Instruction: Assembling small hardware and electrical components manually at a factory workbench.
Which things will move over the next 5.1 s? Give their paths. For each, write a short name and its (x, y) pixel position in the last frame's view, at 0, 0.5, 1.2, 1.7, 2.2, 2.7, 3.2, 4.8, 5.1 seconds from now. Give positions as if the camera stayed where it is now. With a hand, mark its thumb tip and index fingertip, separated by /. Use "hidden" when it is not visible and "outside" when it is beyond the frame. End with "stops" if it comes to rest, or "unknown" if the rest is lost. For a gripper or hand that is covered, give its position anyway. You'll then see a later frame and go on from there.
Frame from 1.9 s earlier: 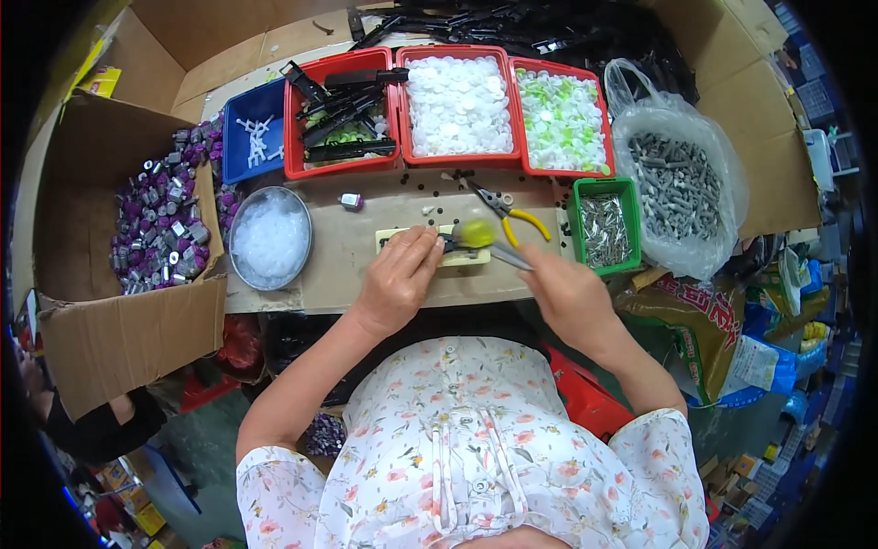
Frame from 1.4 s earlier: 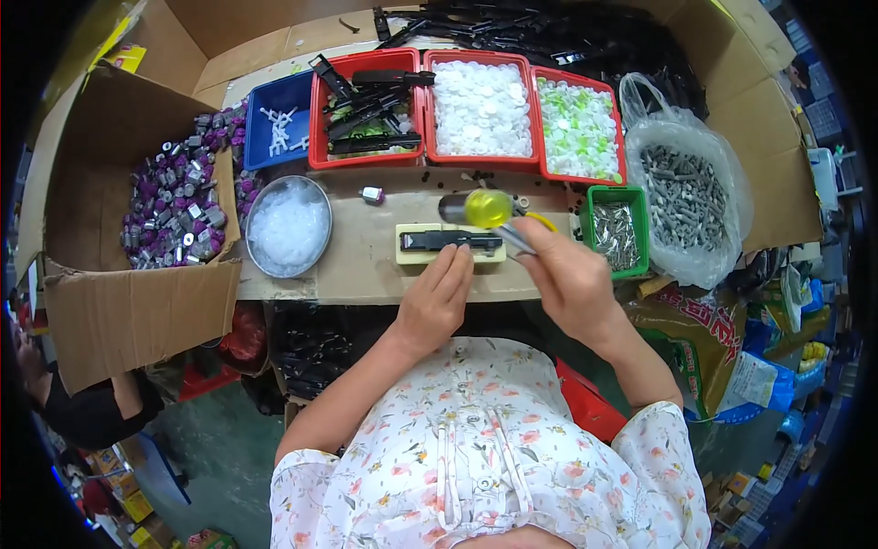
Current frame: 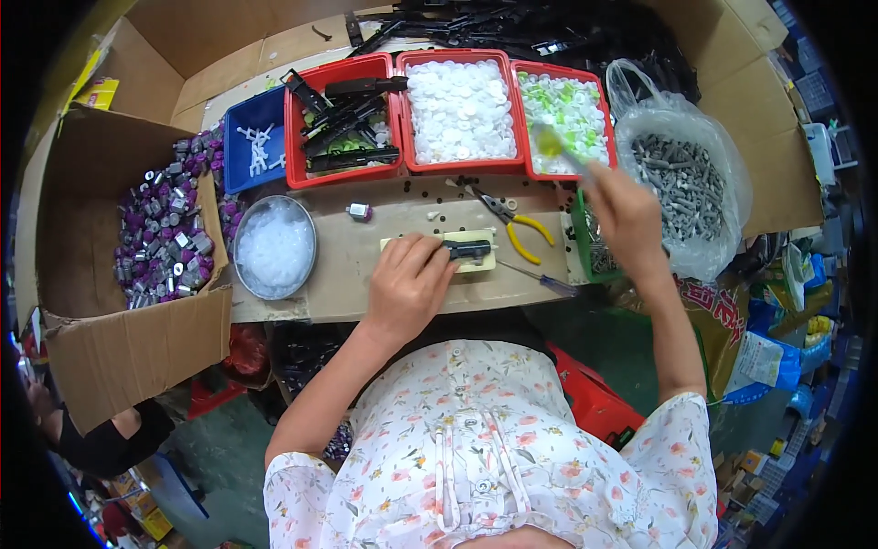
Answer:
yellow-faced mallet with black grip: (601, 187) (607, 150) stops
yellow-handled pliers: (509, 218) (506, 218) (527, 213) (505, 240) (538, 292) (507, 306) (484, 277) (487, 210) (483, 211)
black plastic gearbox assembly: (444, 250) (426, 231) (412, 236) (438, 249) (450, 318) (423, 351) (399, 307) (315, 342) hidden
left hand: (450, 266)/(448, 247) (417, 221)/(421, 196) (422, 243)/(420, 213) (455, 255)/(451, 228) (477, 305)/(491, 306) (438, 355)/(464, 344) (425, 315)/(421, 281) (327, 347)/(323, 337) (338, 334)/(333, 316)
right hand: (589, 190)/(590, 170) (540, 238)/(550, 220) (543, 235)/(544, 224) (541, 265)/(515, 241) (559, 308)/(566, 290) (532, 309)/(536, 299) (521, 287)/(498, 277) (519, 224)/(505, 198) (421, 161)/(401, 141)

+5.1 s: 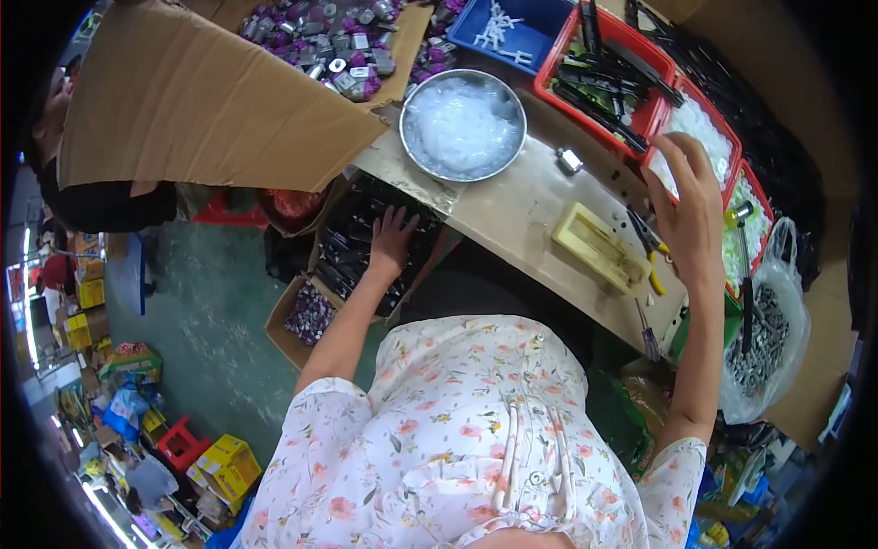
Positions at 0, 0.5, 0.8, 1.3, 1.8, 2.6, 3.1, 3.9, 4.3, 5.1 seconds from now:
long black plastic housing: (601, 117) (610, 109) (613, 206) (622, 236) (620, 230) (601, 244) (605, 244) stops
small silver and purple motor: (568, 161) (568, 161) (568, 161) (568, 161) (568, 161) (568, 161) (568, 161) (598, 233) (581, 227) (580, 227)
left hand: (407, 236)/(415, 217) (390, 217)/(385, 191) (391, 249)/(382, 220) (352, 268)/(352, 246) (379, 243)/(365, 254) (375, 217)/(366, 231) (518, 217)/(533, 201) (594, 213)/(596, 210) (558, 218)/(559, 203) (563, 243)/(580, 224)
right hand: (654, 171)/(656, 143) (650, 131)/(646, 116) (661, 235)/(662, 222) (659, 263)/(659, 253) (658, 257)/(657, 250) (631, 292)/(629, 270) (626, 273)/(631, 263) (593, 247)/(616, 227) (580, 245)/(596, 226) (578, 245)/(590, 228)

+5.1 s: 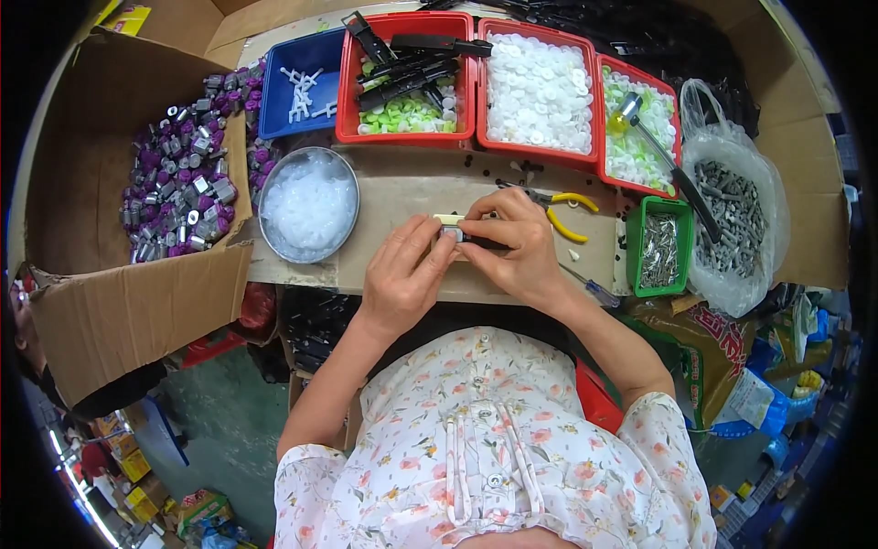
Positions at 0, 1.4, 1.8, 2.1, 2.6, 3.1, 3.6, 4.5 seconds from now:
small green plastic gear: hidden hidden hidden hidden hidden (516, 228) (524, 241) (520, 250)
left hand: (450, 255)/(451, 232) (448, 264)/(448, 236) (384, 130)/(398, 119) (365, 113)/(381, 109) (385, 97)/(393, 86) (494, 220)/(508, 207) (499, 235)/(512, 221) (496, 242)/(506, 229)
right hand: (466, 248)/(465, 228) (476, 259)/(473, 233) (610, 222)/(614, 211) (656, 246)/(660, 237) (655, 245)/(658, 241) (552, 250)/(555, 240) (541, 249)/(543, 236) (532, 259)/(535, 247)

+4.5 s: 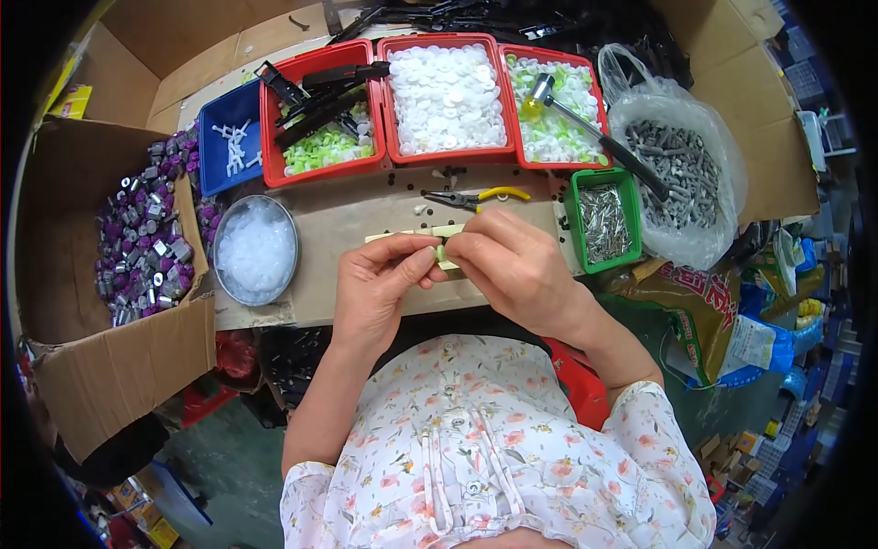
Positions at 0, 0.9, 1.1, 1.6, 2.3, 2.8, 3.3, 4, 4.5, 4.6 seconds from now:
small green plastic gear: (440, 254) (423, 266) (415, 255) (406, 251) stops
small white plastic gear: hidden hidden hidden hidden hidden hidden (438, 132) (459, 176) (454, 186) (453, 191)
thin metal axle pin: hidden hidden hidden hidden hidden hidden (519, 183) (468, 185) (456, 189) (455, 184)
left hand: (424, 251)/(433, 237) (425, 279)/(427, 248) (408, 273)/(399, 241) (402, 280)/(405, 259) (409, 275)/(410, 257) (432, 139)/(427, 135) (432, 139)/(437, 131) (451, 176)/(451, 160) (439, 198)/(444, 181) (437, 204)/(445, 187)
right hand: (460, 260)/(456, 248) (441, 266)/(437, 256) (433, 254)/(428, 244) (423, 252)/(419, 242) (517, 217)/(520, 205) (598, 210)/(599, 203) (537, 190)/(536, 180) (481, 193)/(481, 184) (472, 201)/(475, 196) (468, 201)/(470, 196)

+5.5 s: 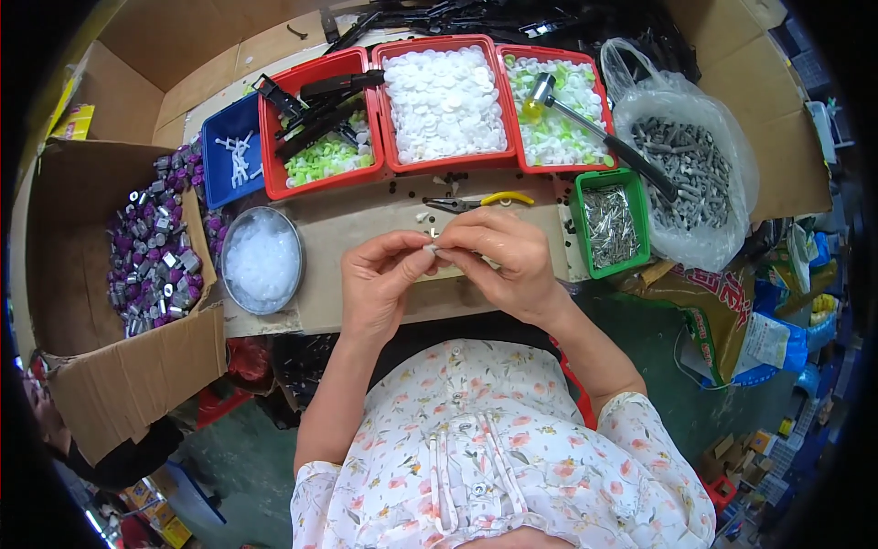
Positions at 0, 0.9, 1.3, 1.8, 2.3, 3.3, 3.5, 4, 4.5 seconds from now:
small white plastic gear: hidden hidden hidden hidden hidden (502, 250) (490, 263) (450, 254) (482, 263)
left hand: (424, 253)/(426, 229) (412, 287)/(412, 270) (413, 292)/(417, 269) (408, 298)/(409, 278) (416, 280)/(419, 266) (490, 263)/(491, 236) (487, 261)/(492, 248) (435, 245)/(450, 242) (460, 251)/(476, 254)
right hand: (445, 254)/(447, 239) (438, 269)/(431, 260) (437, 273)/(431, 261) (433, 277)/(429, 265) (465, 247)/(455, 236) (523, 254)/(523, 246) (571, 235)/(574, 224) (608, 220)/(614, 217) (557, 243)/(562, 236)

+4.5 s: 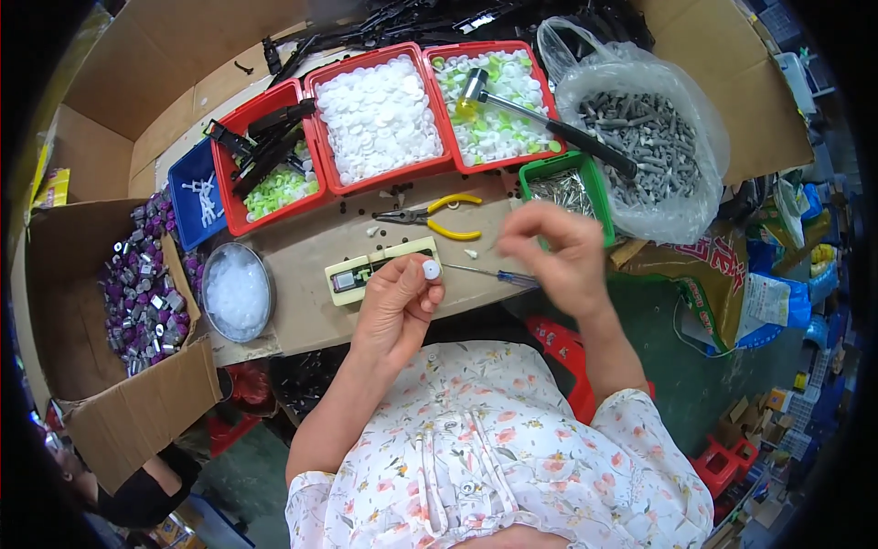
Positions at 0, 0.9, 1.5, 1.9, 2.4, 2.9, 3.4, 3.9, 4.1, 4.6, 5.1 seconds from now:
small white plastic gear: (431, 270) (412, 278) (417, 268) (390, 273) (391, 275) (382, 277) (375, 278) (381, 273) stops
thin metal axle pin: (499, 250) (421, 275) (423, 274) (410, 276) (403, 278) hidden hidden hidden hidden hidden hidden
left hand: (406, 262)/(425, 262) (403, 273)/(417, 271) (417, 282)/(408, 240) (405, 287)/(399, 253) (403, 287)/(399, 256) (373, 291)/(357, 265) (393, 302)/(389, 284) (394, 298)/(392, 280) (389, 302)/(392, 281) (386, 293)/(383, 275) (304, 265)/(294, 251)
right hand: (504, 240)/(508, 233) (432, 279)/(431, 269) (437, 274)/(436, 260) (427, 274)/(416, 259) (418, 278)/(411, 265) (410, 275)/(397, 267) (406, 274)/(398, 264) (414, 272)/(394, 256) (418, 282)/(395, 266) (434, 248)/(412, 234) (628, 120)/(616, 109)

